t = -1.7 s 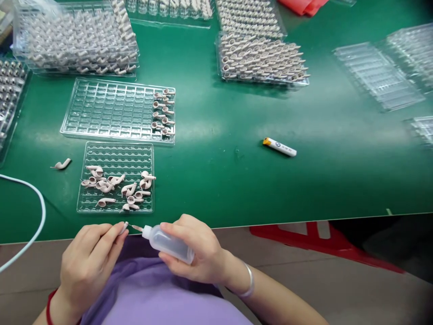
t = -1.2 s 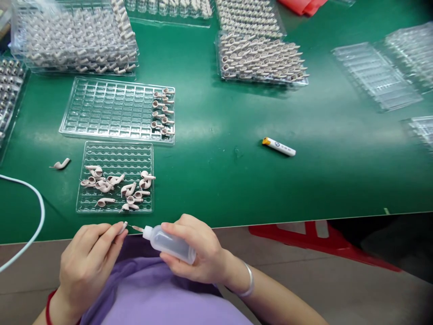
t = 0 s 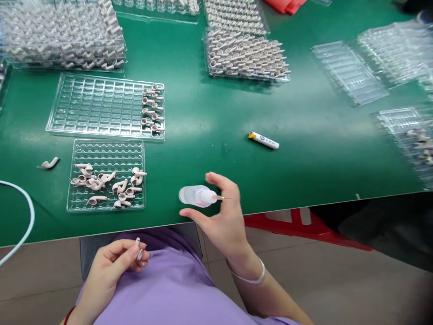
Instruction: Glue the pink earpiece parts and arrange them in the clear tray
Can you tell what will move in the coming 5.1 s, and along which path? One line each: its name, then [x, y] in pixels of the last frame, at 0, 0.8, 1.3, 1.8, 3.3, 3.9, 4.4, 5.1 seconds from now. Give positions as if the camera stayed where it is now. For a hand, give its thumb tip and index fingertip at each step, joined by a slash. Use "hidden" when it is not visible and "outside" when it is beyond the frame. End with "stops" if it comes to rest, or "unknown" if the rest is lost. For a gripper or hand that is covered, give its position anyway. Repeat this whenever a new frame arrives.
pink earpiece shell: [139, 249] [141, 238] [142, 237] [141, 237] [152, 257] [153, 258] [155, 260] [154, 263]
left hand: [139, 246]/[144, 249] [141, 239]/[143, 238] [142, 237]/[144, 236] [140, 239]/[144, 236] [139, 262]/[151, 257] [138, 265]/[152, 255] [140, 266]/[154, 257] [137, 264]/[155, 256]
right hand: [185, 207]/[210, 182] [150, 243]/[143, 236] [151, 241]/[144, 233] [149, 242]/[143, 235] [159, 263]/[165, 257] [159, 267]/[166, 256] [160, 268]/[166, 259] [161, 270]/[167, 256]

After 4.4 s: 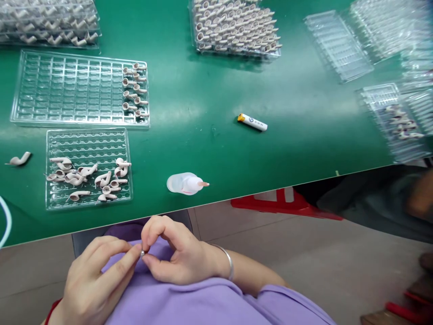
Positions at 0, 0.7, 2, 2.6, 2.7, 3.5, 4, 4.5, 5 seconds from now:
left hand: [128, 260]/[140, 250] [124, 259]/[141, 249] [128, 255]/[139, 250] [133, 258]/[138, 249] [133, 258]/[137, 249] [131, 262]/[140, 256] [129, 262]/[139, 257] [131, 261]/[143, 257] [130, 263]/[143, 259]
right hand: [147, 260]/[151, 251] [148, 262]/[152, 249] [149, 248]/[146, 247] [151, 252]/[151, 248] [150, 253]/[149, 250] [147, 255]/[149, 239] [145, 256]/[146, 249] stops

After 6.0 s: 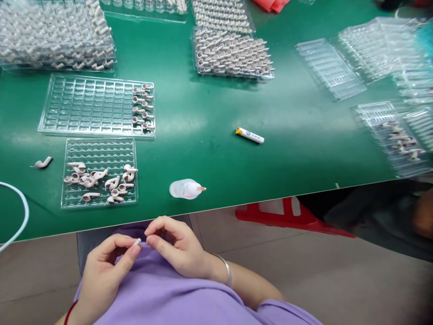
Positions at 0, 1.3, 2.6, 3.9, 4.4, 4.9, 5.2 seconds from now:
clear glue bottle with needle tip: [186, 190] [186, 190] [186, 190] [180, 196] [165, 216] [162, 227] [161, 227]
pink earpiece shell: [136, 243] [124, 110] [133, 124] [136, 131] stops
pink earpiece shell: hidden hidden hidden [110, 203] [112, 221] [117, 219] [117, 219]
left hand: [138, 247]/[135, 248] [131, 116]/[124, 113] [124, 127]/[129, 130] [109, 213]/[114, 203] [110, 227]/[114, 220] [110, 228]/[119, 218] [111, 227]/[120, 218]
right hand: [149, 239]/[147, 238] [212, 191]/[202, 197] [179, 200]/[191, 173] [174, 210]/[165, 182] [161, 231]/[160, 204] [159, 237]/[155, 215] [158, 237]/[153, 214]

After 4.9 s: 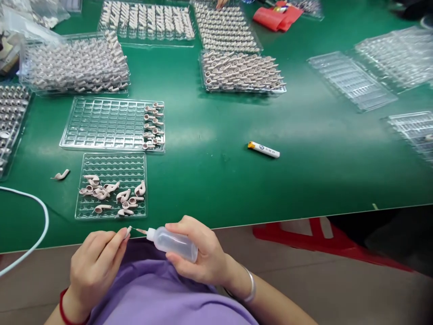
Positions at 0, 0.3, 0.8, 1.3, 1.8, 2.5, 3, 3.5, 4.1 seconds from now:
clear glue bottle with needle tip: [173, 244] [172, 244] [172, 244] [178, 235] [158, 264] [157, 263] [161, 262] [209, 207] [207, 198]
pink earpiece shell: [128, 231] [128, 231] [128, 231] [127, 245] [142, 246] [143, 244] [145, 244] [145, 201] [135, 96]
left hand: [121, 239]/[130, 230] [121, 239]/[130, 230] [121, 238]/[127, 231] [124, 252]/[128, 239] [145, 247]/[149, 249] [145, 245]/[150, 247] [146, 250]/[148, 248] [143, 204]/[146, 202] [132, 95]/[136, 98]
right hand: [170, 253]/[166, 230] [169, 254]/[164, 229] [169, 254]/[165, 230] [174, 249]/[173, 215] [157, 246]/[154, 246] [160, 245]/[154, 246] [162, 246]/[156, 242] [184, 215]/[200, 202] [185, 203]/[199, 193]

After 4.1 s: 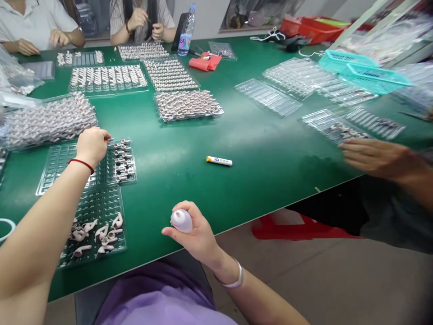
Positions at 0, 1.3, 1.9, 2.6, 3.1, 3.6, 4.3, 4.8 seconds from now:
clear glue bottle with needle tip: [181, 220] [183, 220] [169, 239] [151, 277] [151, 278] [157, 273] [142, 305] [140, 303]
pink earpiece shell: [110, 140] [115, 147] stops
pink earpiece shell: hidden [107, 211] [107, 242] [110, 270] [110, 270] [109, 276] [126, 282] [126, 280]
left hand: [107, 140]/[111, 141] [109, 213]/[108, 215] [104, 249]/[108, 241] [108, 280]/[111, 269] [109, 279]/[112, 269] [109, 287]/[113, 274] [134, 285]/[141, 292] [135, 284]/[139, 298]
right hand: [163, 230]/[174, 217] [164, 230]/[175, 216] [162, 253]/[163, 227] [151, 290]/[139, 263] [150, 290]/[139, 262] [155, 291]/[148, 257] [143, 288]/[137, 285] [143, 286]/[137, 284]

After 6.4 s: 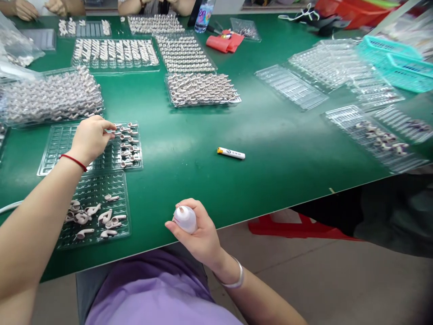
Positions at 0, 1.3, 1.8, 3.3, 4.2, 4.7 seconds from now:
clear glue bottle with needle tip: [185, 218] [151, 253] [153, 262] [157, 262] [144, 285] [143, 286]
pink earpiece shell: [111, 198] [107, 253] [109, 254] [109, 253] [130, 267] [130, 265]
left hand: [115, 132]/[116, 131] [108, 259]/[114, 252] [108, 262]/[113, 250] [108, 263]/[110, 252] [134, 267]/[142, 271] [135, 264]/[140, 267]
right hand: [169, 223]/[177, 212] [148, 268]/[148, 240] [151, 275]/[146, 249] [155, 276]/[150, 247] [147, 266]/[141, 269] [148, 266]/[141, 268]

